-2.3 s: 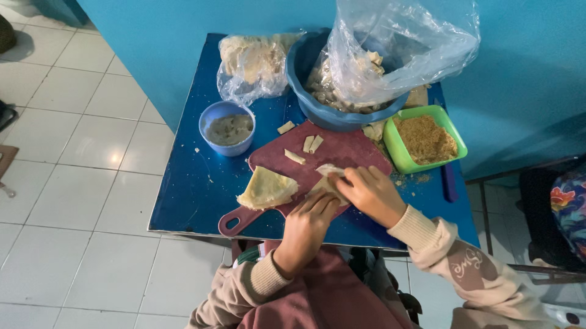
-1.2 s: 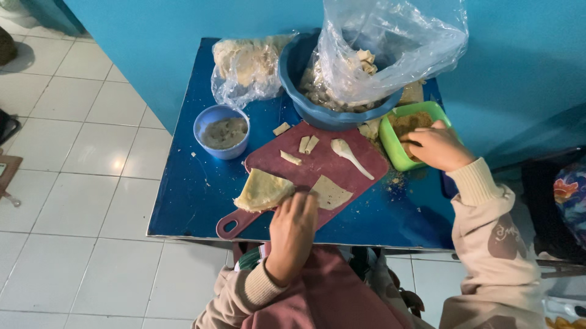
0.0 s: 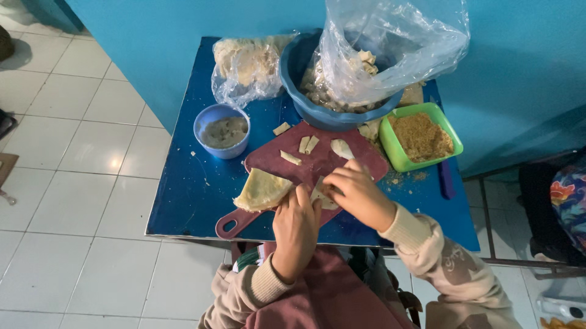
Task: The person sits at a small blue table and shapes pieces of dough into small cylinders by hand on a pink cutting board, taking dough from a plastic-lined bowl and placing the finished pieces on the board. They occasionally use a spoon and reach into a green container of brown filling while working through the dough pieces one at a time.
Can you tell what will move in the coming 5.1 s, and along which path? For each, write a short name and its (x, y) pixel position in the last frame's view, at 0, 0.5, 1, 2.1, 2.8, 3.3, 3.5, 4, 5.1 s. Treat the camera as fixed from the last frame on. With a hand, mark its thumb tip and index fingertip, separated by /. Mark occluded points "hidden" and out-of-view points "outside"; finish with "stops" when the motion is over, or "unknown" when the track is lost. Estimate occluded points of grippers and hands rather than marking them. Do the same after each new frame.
left hand: (318, 202)/(306, 192) (318, 202)/(307, 203) (325, 200)/(315, 184) (327, 201)/(325, 193) (329, 201)/(327, 193) (317, 213)/(325, 200) (320, 208)/(324, 202) (327, 194)/(321, 194) (320, 197)/(325, 187)
right hand: (326, 193)/(324, 187) (335, 200)/(329, 188) (343, 196)/(350, 189) (343, 199)/(341, 182) (335, 202)/(334, 186) (338, 202)/(335, 194) (338, 203)/(335, 194) (336, 194)/(335, 186) (337, 198)/(330, 184)

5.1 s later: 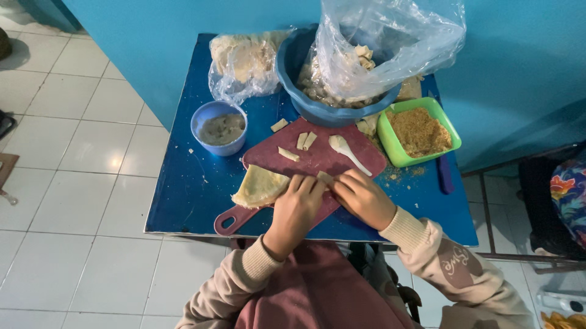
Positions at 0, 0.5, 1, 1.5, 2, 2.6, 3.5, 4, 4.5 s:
small dough wrapper: (326, 180) (324, 181) (324, 178) (320, 173) (318, 171) (314, 160) (305, 153) stops
small dough wrapper: hidden hidden hidden hidden hidden hidden (270, 175) (263, 175) (212, 162)
left hand: (319, 194)/(324, 183) (317, 186)/(322, 165) (314, 191)/(322, 176) (311, 188)/(314, 166) (280, 190)/(284, 168) (269, 183)/(270, 179) (263, 186)/(259, 179) (258, 181)/(259, 155) (195, 155)/(194, 135)
right hand: (336, 194)/(329, 181) (334, 185)/(332, 175) (334, 188)/(327, 176) (331, 183)/(326, 170) (323, 177)/(321, 168) (318, 163)/(313, 151) (293, 200)/(277, 186) (284, 204)/(268, 186) (281, 204)/(262, 193)

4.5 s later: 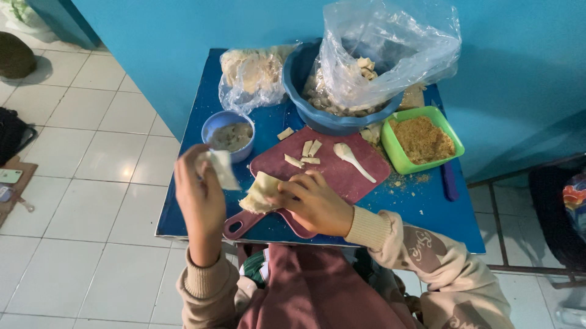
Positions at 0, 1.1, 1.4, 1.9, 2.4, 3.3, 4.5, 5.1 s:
white plastic spoon: (352, 160) (351, 170) (348, 172) (348, 163) (347, 171) (349, 158) stops
small dough wrapper: (221, 169) (333, 189) (334, 191) (335, 190) (334, 190) (335, 190) (338, 192) (330, 189)
left hand: (205, 162)/(204, 143) (328, 206)/(334, 195) (329, 212)/(334, 197) (330, 213)/(337, 198) (329, 212)/(335, 197) (331, 213)/(338, 197) (323, 195)/(319, 196) (332, 202)/(319, 183)
right hand: (287, 211)/(269, 200) (362, 175)/(351, 167) (354, 180)/(341, 178) (361, 176)/(346, 164) (360, 187)/(349, 174) (363, 172)/(360, 165) (359, 171)/(362, 172) (335, 199)/(333, 190)

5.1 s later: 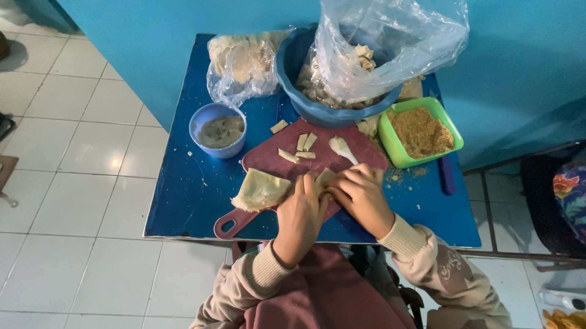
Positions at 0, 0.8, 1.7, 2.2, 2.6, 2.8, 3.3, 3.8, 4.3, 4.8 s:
small dough wrapper: (325, 182) (331, 183) (328, 182) (327, 180) (329, 183) (327, 183) (330, 179) (326, 172) (315, 158) (298, 146)
left hand: (327, 195)/(314, 176) (329, 191)/(325, 189) (322, 197)/(325, 190) (322, 189)/(316, 184) (324, 182)/(321, 178) (325, 180)/(318, 169) (319, 188)/(326, 175) (316, 197)/(322, 171) (253, 186)/(259, 166) (270, 184)/(267, 180)
right hand: (331, 192)/(328, 182) (344, 187)/(348, 182) (337, 195)/(335, 187) (334, 196)/(332, 187) (333, 185)/(334, 179) (333, 185)/(333, 179) (334, 185)/(334, 178) (336, 195)/(329, 172) (320, 162)/(321, 151) (301, 191)/(291, 182)

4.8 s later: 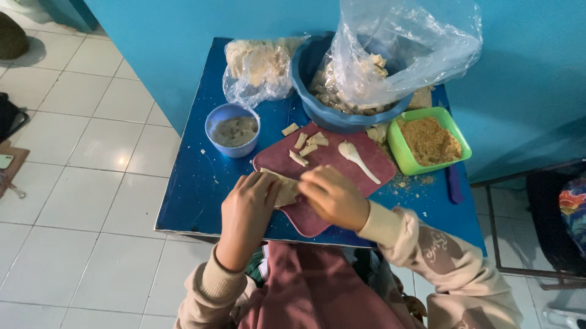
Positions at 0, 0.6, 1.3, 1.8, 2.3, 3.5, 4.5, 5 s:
white plastic spoon: (356, 160) (356, 160) (350, 162) (344, 178) (363, 148) (361, 161) stops
small dough wrapper: (282, 186) (236, 144) (331, 188) (323, 190) (333, 191) (334, 194) (334, 194) (327, 192)
left hand: (277, 186)/(274, 182) (238, 152)/(236, 153) (331, 209)/(337, 195) (333, 216)/(339, 194) (336, 215)/(342, 197) (316, 211)/(322, 191) (317, 200)/(315, 188) (327, 206)/(316, 186)
right hand: (307, 195)/(298, 185) (315, 189)/(302, 176) (365, 174)/(350, 161) (346, 189)/(333, 179) (370, 166)/(362, 158) (416, 143)/(421, 142) (388, 156)/(390, 157) (329, 201)/(326, 194)

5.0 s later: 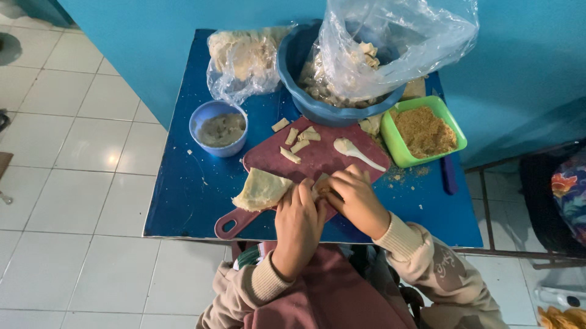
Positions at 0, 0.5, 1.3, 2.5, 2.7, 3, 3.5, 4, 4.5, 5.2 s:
small dough wrapper: (321, 186) (323, 186) (329, 189) (326, 184) (326, 186) (326, 184) (326, 183) (324, 183) (324, 182) (315, 176)
left hand: (322, 200)/(310, 181) (326, 200)/(310, 178) (321, 196)/(315, 181) (326, 197)/(321, 193) (317, 205)/(320, 195) (321, 196)/(318, 192) (323, 186)/(318, 185) (322, 183)/(318, 173) (321, 189)/(323, 180) (309, 190)/(313, 172)
right hand: (324, 195)/(321, 188) (330, 196)/(326, 188) (339, 188)/(344, 182) (334, 197)/(332, 190) (340, 199)/(330, 190) (333, 206)/(331, 187) (330, 188)/(330, 183) (331, 189)/(329, 181) (333, 190)/(328, 179) (326, 193)/(320, 169)

